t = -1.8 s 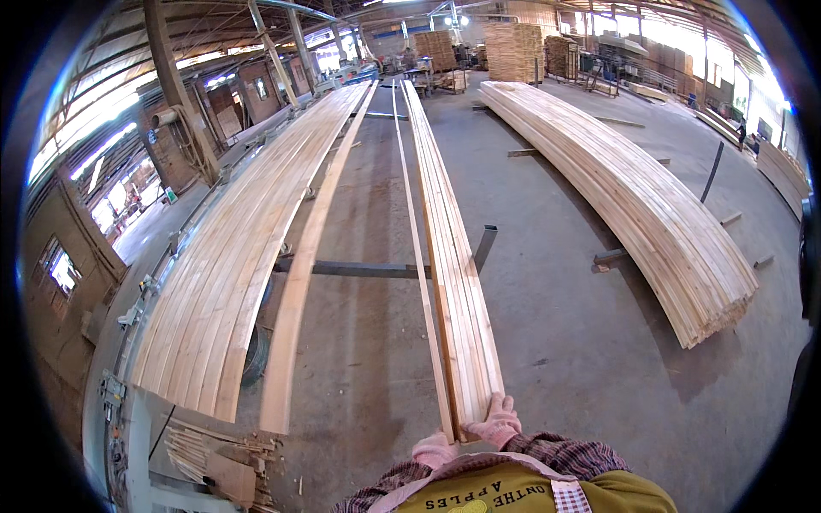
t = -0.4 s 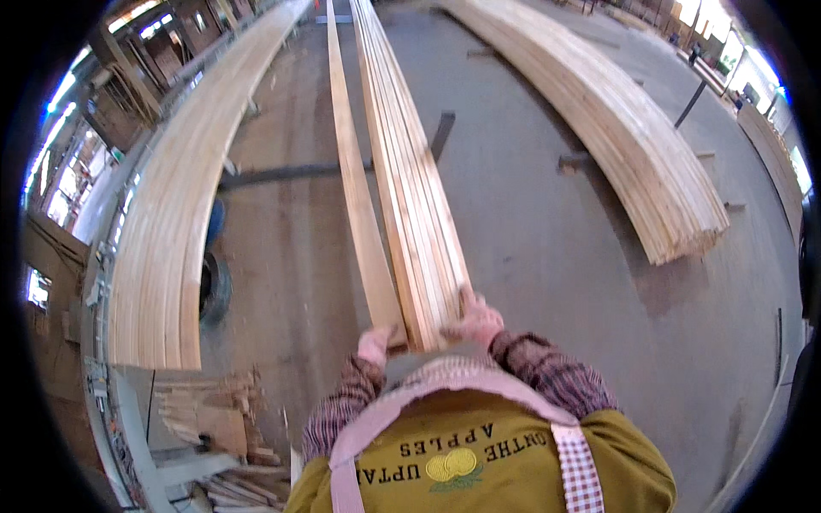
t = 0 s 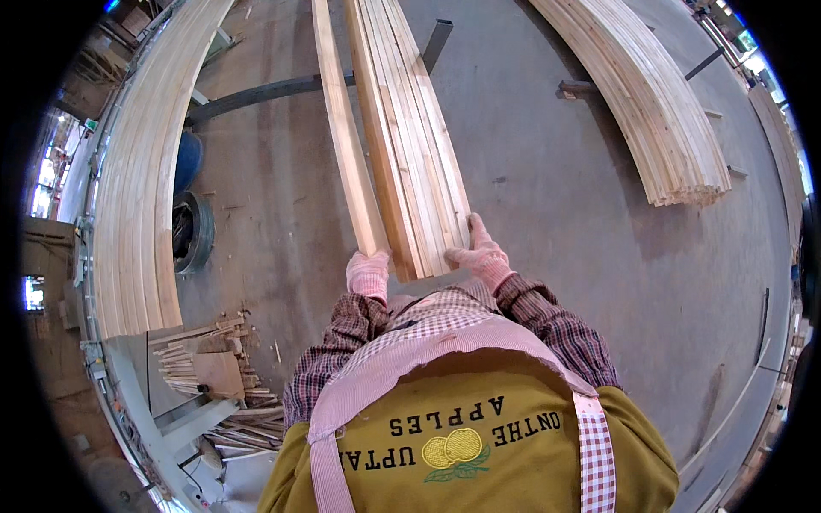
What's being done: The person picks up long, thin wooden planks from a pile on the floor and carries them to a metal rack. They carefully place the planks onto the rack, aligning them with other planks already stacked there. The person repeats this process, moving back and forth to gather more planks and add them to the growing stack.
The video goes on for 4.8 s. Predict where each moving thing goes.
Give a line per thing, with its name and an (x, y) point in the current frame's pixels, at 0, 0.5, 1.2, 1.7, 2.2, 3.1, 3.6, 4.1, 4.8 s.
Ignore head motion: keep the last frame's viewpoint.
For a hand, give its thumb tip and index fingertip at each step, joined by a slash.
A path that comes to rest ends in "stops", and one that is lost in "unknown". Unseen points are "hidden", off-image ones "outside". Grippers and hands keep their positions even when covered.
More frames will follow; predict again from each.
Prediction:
long thin wooden plank: (333, 87) (344, 79) (344, 88) (344, 86) (339, 84) (337, 67) (329, 66) stops
long thin wooden plank: hidden hidden hidden hidden hidden (166, 140) (166, 140) (169, 125) (261, 83)
left hand: (387, 252)/(370, 260) (394, 279)/(363, 261) (393, 278)/(363, 262) (396, 275)/(366, 264) (400, 277)/(378, 268) (421, 290)/(382, 254) (270, 273)/(274, 267) (173, 317)/(179, 304) (283, 282)/(302, 273)
right hand: (447, 254)/(476, 218) (472, 265)/(481, 255) (453, 268)/(485, 241) (446, 271)/(478, 233) (434, 272)/(461, 232) (430, 272)/(455, 231) (427, 264)/(456, 224) (435, 263)/(462, 226) (428, 264)/(453, 229)

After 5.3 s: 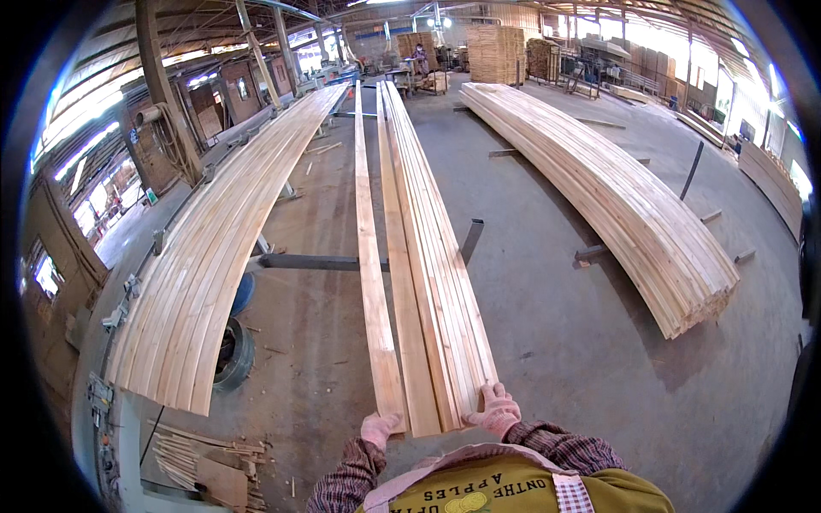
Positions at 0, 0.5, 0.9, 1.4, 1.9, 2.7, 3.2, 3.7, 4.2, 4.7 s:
long thin wooden plank: (369, 254) (360, 258) (375, 257) (383, 258) (407, 254) (404, 251) (390, 259) (391, 266) stops
long thin wooden plank: (246, 244) (246, 244) (246, 244) (246, 244) (246, 244) (388, 234) (347, 251) (307, 269) (316, 276) (316, 277)
left hand: (392, 415)/(398, 413) (380, 439)/(363, 443) (393, 431)/(384, 442) (419, 435)/(404, 441) (441, 439)/(417, 428) (417, 435)/(403, 423) (395, 421)/(403, 422) (327, 417)/(335, 417) (342, 417)/(348, 416) (347, 415)/(353, 415)
right hand: (466, 418)/(486, 392) (421, 436)/(409, 413) (423, 425)/(416, 416) (440, 421)/(430, 415) (441, 428)/(431, 419) (425, 433)/(418, 411) (416, 435)/(411, 409) (413, 440)/(409, 431) (424, 437)/(414, 424) (438, 431)/(437, 413)

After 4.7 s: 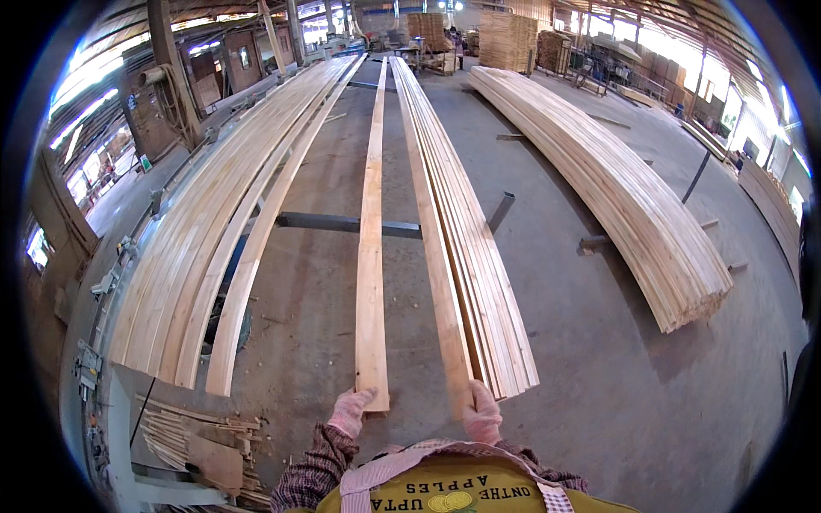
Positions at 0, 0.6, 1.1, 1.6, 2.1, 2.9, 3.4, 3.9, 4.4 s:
left hand: (375, 387)/(378, 387) (374, 391)/(378, 388) (377, 389)/(382, 389) (380, 387)/(385, 387) (394, 390)/(396, 387) (397, 389)/(396, 384) (409, 392)/(406, 381) stops
right hand: (467, 402)/(468, 384) (464, 407)/(464, 391) (467, 415)/(464, 409) (466, 414)/(464, 387) (482, 371)/(505, 351) stops

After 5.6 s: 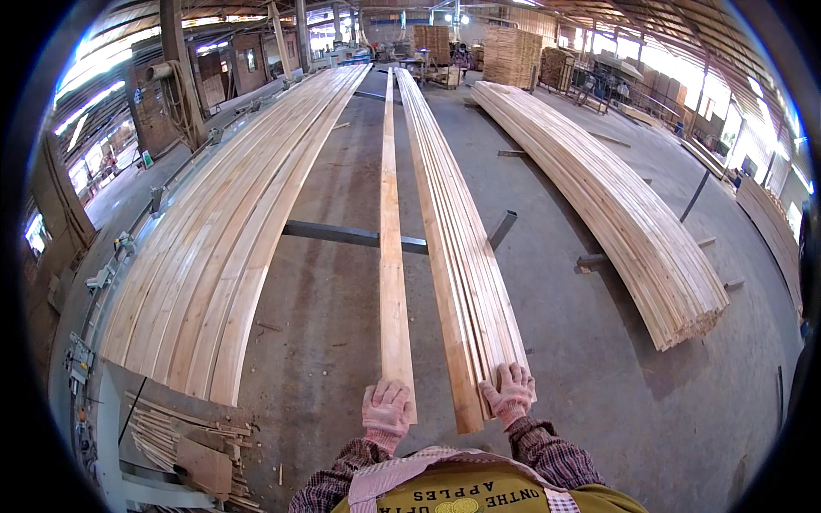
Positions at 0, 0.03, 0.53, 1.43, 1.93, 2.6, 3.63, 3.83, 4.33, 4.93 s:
left hand: (410, 407)/(407, 398) (410, 407)/(407, 398) (409, 406)/(407, 399) (409, 406)/(408, 394) (409, 406)/(407, 397) (409, 407)/(407, 398) (406, 410)/(399, 392) (406, 401)/(396, 384) (541, 335)/(526, 313) (521, 228)/(507, 212)

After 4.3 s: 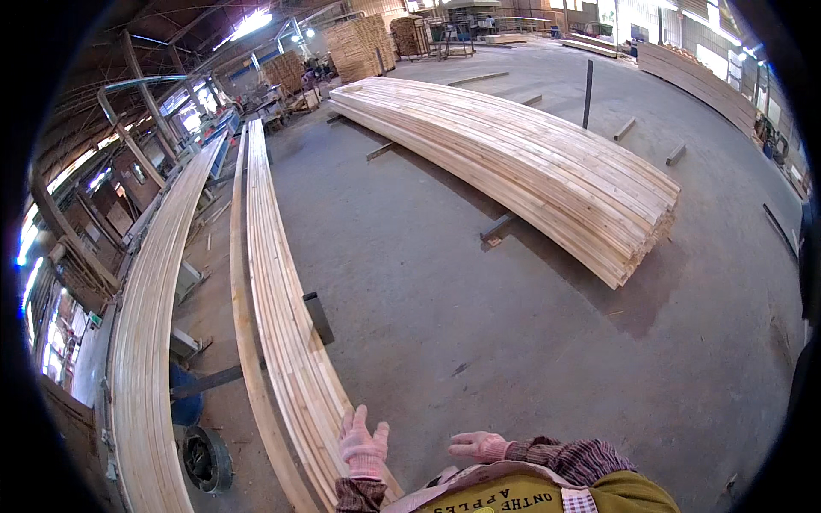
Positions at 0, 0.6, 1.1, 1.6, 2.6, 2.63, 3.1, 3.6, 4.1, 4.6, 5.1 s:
left hand: (384, 427)/(360, 409) (334, 301)/(313, 290) (332, 305)/(329, 318) (333, 270)/(325, 276) (271, 184)/(263, 185) (270, 182)/(261, 183) (254, 199)/(243, 207) (254, 205)/(245, 210) (248, 190)/(243, 197) (253, 188)/(249, 196) (256, 189)/(250, 194)
right hand: (451, 454)/(452, 442) (473, 362)/(468, 354) (446, 309)/(438, 309) (405, 260)/(402, 261) (376, 216)/(382, 220) (380, 220)/(385, 224) (342, 180)/(347, 184) (317, 175)/(321, 180) (290, 164)/(292, 168) (269, 165)/(268, 169) (267, 172)/(265, 176)

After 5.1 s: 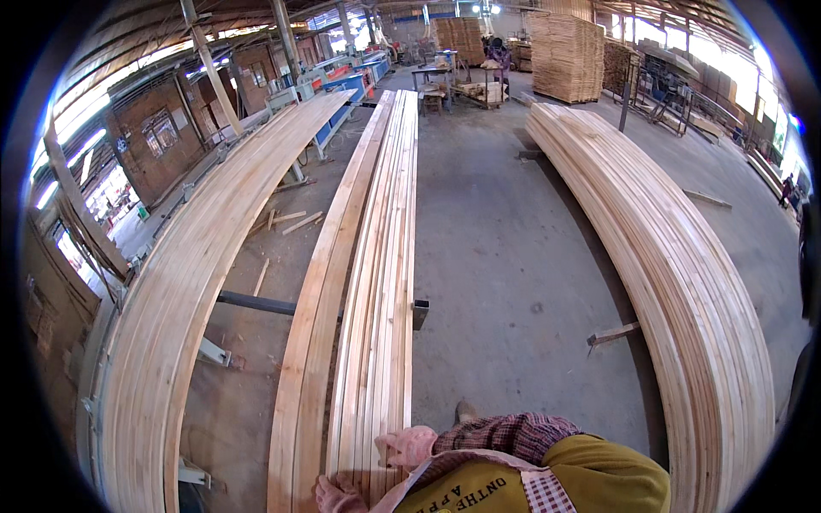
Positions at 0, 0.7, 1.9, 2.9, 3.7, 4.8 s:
right hand: (394, 462)/(384, 444) (412, 457)/(405, 445) (414, 460)/(403, 446) stops

